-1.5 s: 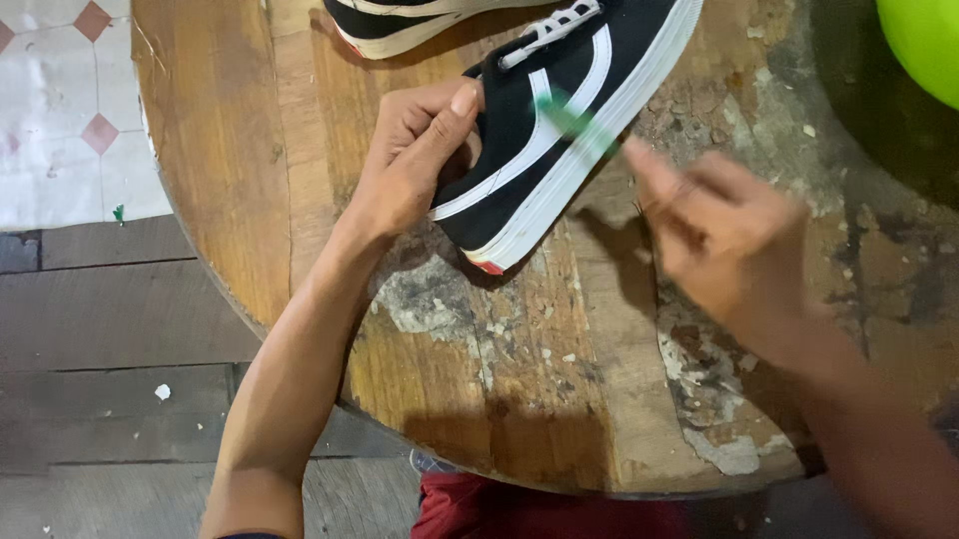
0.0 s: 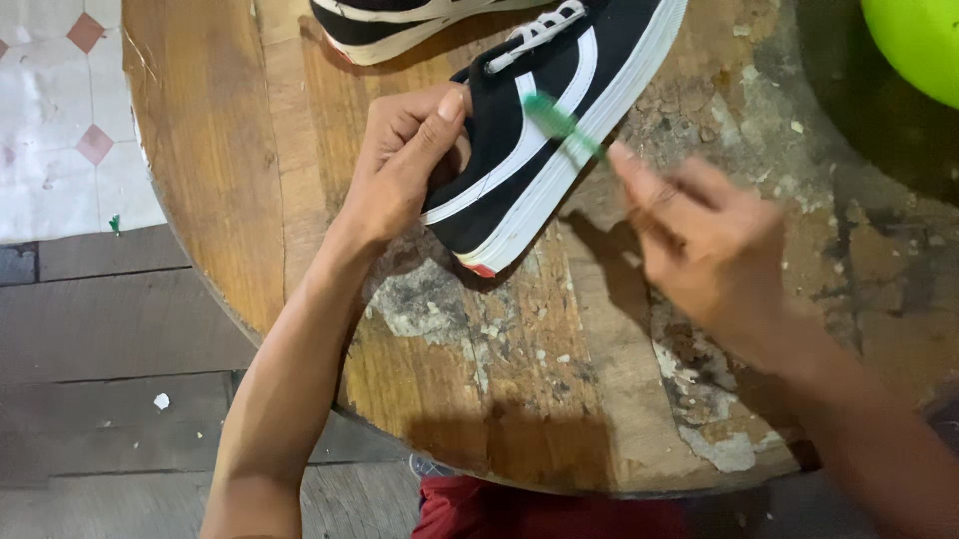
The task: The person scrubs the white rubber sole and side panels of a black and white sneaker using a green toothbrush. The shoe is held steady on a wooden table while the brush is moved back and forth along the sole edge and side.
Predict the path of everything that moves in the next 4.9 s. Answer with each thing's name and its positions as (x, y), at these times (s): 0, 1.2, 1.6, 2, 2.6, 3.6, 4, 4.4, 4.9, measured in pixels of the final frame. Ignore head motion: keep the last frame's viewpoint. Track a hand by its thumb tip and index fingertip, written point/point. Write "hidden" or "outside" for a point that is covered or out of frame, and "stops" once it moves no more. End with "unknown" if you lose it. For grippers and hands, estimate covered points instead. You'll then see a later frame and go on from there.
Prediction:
green toothbrush: (586, 144) (566, 166) (592, 136) (575, 155) (588, 139) (569, 157) (596, 129) (586, 140) (532, 207)
left hand: (458, 99)/(452, 172) (463, 96)/(446, 157) (463, 96)/(441, 159) (460, 96)/(435, 163) (459, 99)/(437, 154) (466, 102)/(439, 157) (475, 104)/(450, 157) (474, 107)/(454, 157) (472, 103)/(448, 152)
right hand: (635, 180)/(622, 147) (615, 205)/(611, 168) (633, 185)/(630, 146) (623, 194)/(615, 159) (628, 189)/(625, 144) (631, 187)/(602, 163) (644, 179)/(636, 144) (634, 178)/(624, 144) (588, 232)/(571, 205)

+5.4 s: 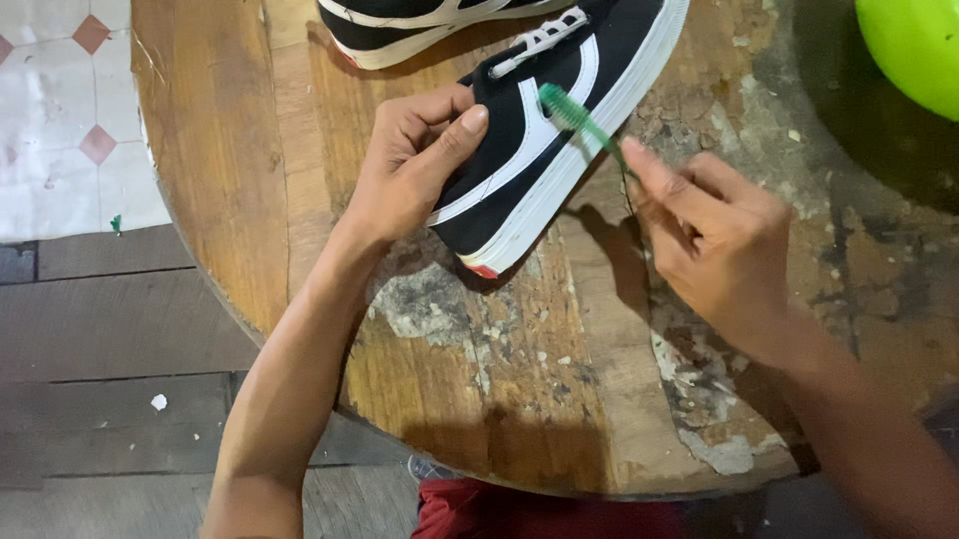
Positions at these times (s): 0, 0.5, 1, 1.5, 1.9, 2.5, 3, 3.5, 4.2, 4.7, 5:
green toothbrush: (598, 133) (547, 197) (553, 182) (596, 133) (577, 155) (578, 156) (574, 156) (536, 207) (543, 195) (599, 135) (583, 148)
right hand: (639, 190)/(640, 144) (601, 223)/(585, 194) (620, 211)/(595, 181) (636, 184)/(632, 143) (620, 196)/(614, 163) (625, 193)/(615, 158) (625, 194)/(610, 159) (586, 241)/(573, 208) (592, 229)/(578, 195) (632, 190)/(634, 147) (632, 186)/(621, 154)

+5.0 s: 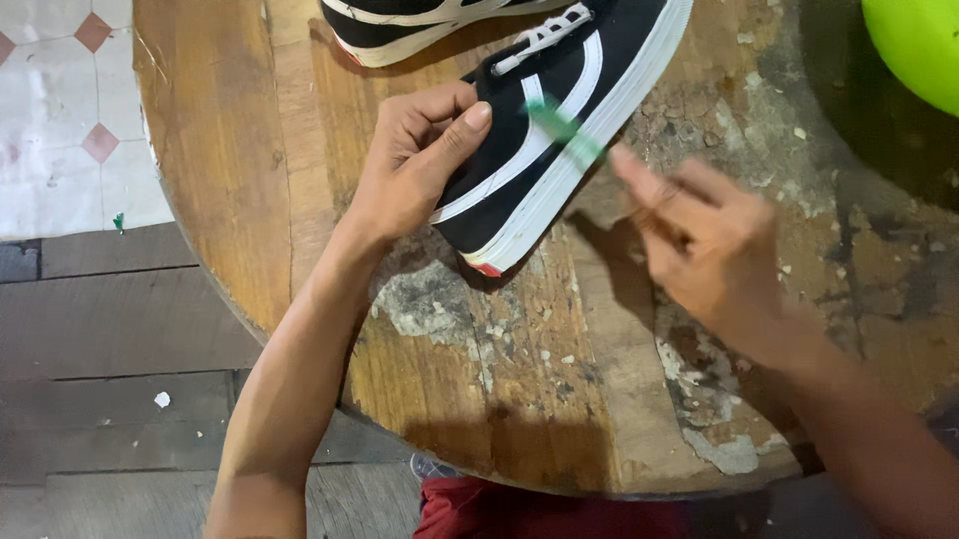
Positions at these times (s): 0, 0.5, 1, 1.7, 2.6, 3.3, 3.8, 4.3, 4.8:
green toothbrush: (587, 145) (576, 155) (552, 183) (556, 182) (592, 129) (571, 158) (618, 110) (568, 160) (586, 134)
left hand: (486, 107)/(468, 154) (488, 104)/(466, 155) (485, 85)/(492, 119) (491, 105)/(493, 142) (489, 107)/(487, 144) (474, 108)/(488, 91) (493, 114)/(505, 99) (484, 123)/(495, 136) (484, 120)/(490, 137)
right hand: (637, 183)/(625, 151) (651, 197)/(617, 161) (613, 208)/(576, 183) (615, 218)/(573, 180) (641, 190)/(620, 157) (628, 193)/(594, 167) (666, 165)/(639, 127) (631, 199)/(606, 171) (639, 184)/(624, 148)

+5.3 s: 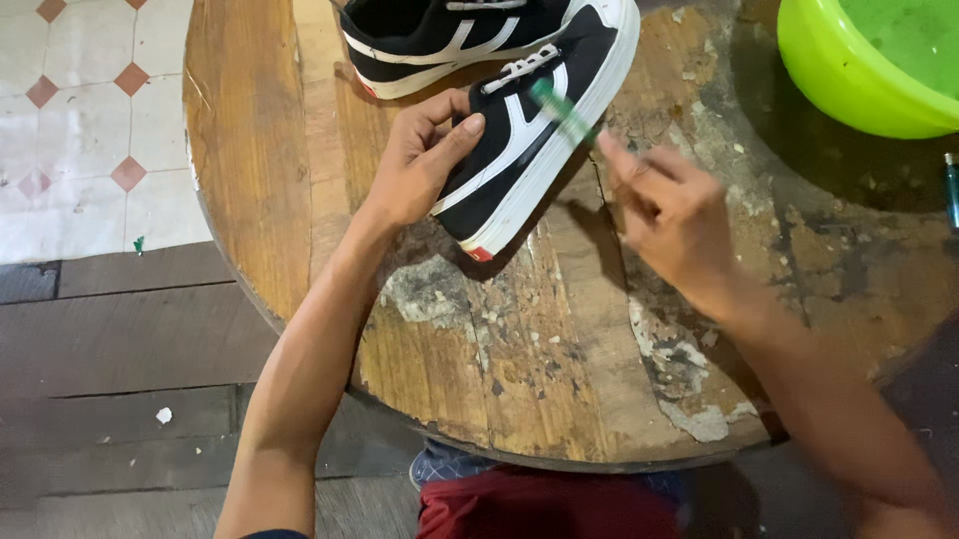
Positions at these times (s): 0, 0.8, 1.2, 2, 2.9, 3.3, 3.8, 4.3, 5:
green toothbrush: (580, 127) (540, 174) (534, 180) (555, 150) (561, 147) (554, 153) (536, 176) (574, 134) (568, 140)
right hand: (618, 168)/(605, 134) (591, 200)/(567, 181) (594, 203)/(572, 176) (598, 186)/(586, 159) (608, 188)/(592, 156) (603, 193)/(586, 163) (589, 199)/(560, 181) (607, 178)/(602, 138) (606, 183)/(596, 147)

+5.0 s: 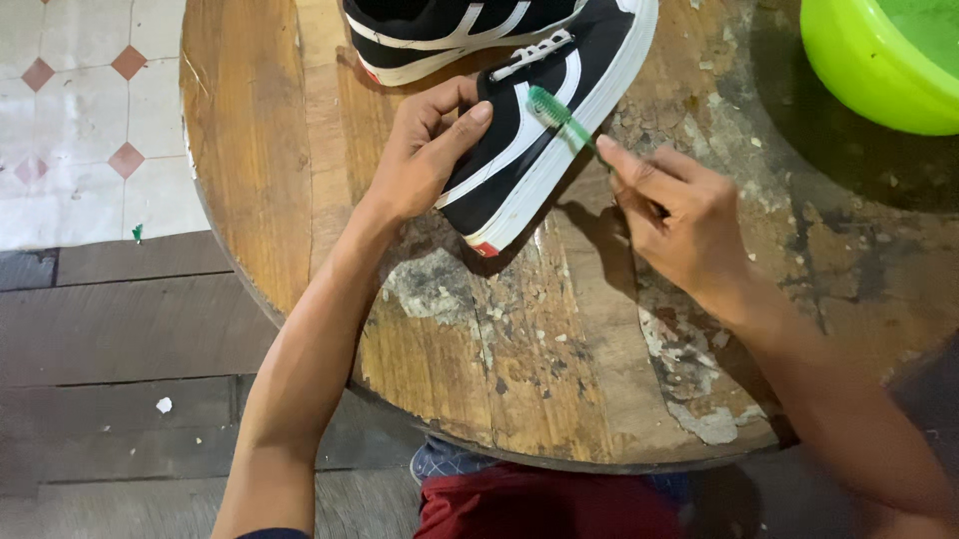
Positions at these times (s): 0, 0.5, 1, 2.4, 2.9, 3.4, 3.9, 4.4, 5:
green toothbrush: (580, 132) (527, 197) (540, 182) (522, 203) (552, 164) (558, 156) (514, 226) (527, 203) (562, 159)
right hand: (618, 177)/(609, 139) (570, 221)/(549, 207) (594, 203)/(568, 188) (580, 222)/(552, 205) (603, 192)/(584, 174) (609, 190)/(590, 176) (577, 232)/(541, 225) (595, 213)/(566, 203) (621, 187)/(592, 167)

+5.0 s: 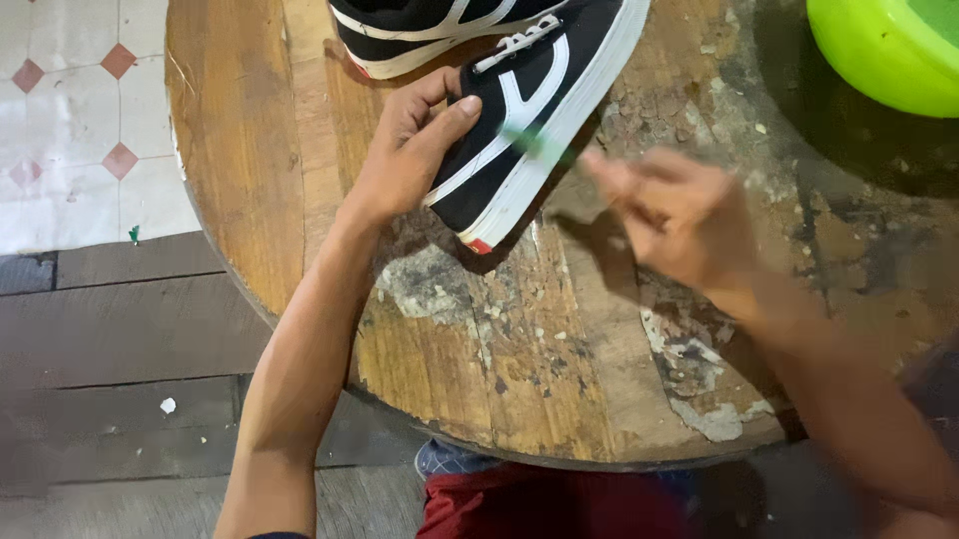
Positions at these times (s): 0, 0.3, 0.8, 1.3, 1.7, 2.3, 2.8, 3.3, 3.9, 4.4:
green toothbrush: (557, 153) (581, 118) (530, 186) (571, 128) (593, 118) (564, 147) (557, 161) (582, 126) (526, 197) (506, 229)
black and white sneaker: (533, 102) (531, 103) (523, 101) (522, 96) (526, 93) (531, 82) (540, 77) (536, 73) (525, 68) (527, 69)
left hand: (475, 100)/(474, 120) (474, 101)/(482, 112) (466, 100)/(468, 119) (460, 98)/(465, 112) (460, 96)/(460, 121) (470, 80)/(487, 100) (478, 84)/(478, 124) (418, 61)/(505, 109) (384, 62)/(494, 107) (383, 63)/(494, 106)
right hand: (620, 180)/(589, 160) (635, 152)/(616, 126) (581, 213)/(563, 193) (620, 167)/(610, 133) (629, 163)/(623, 116) (615, 182)/(605, 146) (608, 176)/(589, 154) (612, 164)/(606, 125) (578, 219)/(563, 192) (549, 256)/(535, 225)

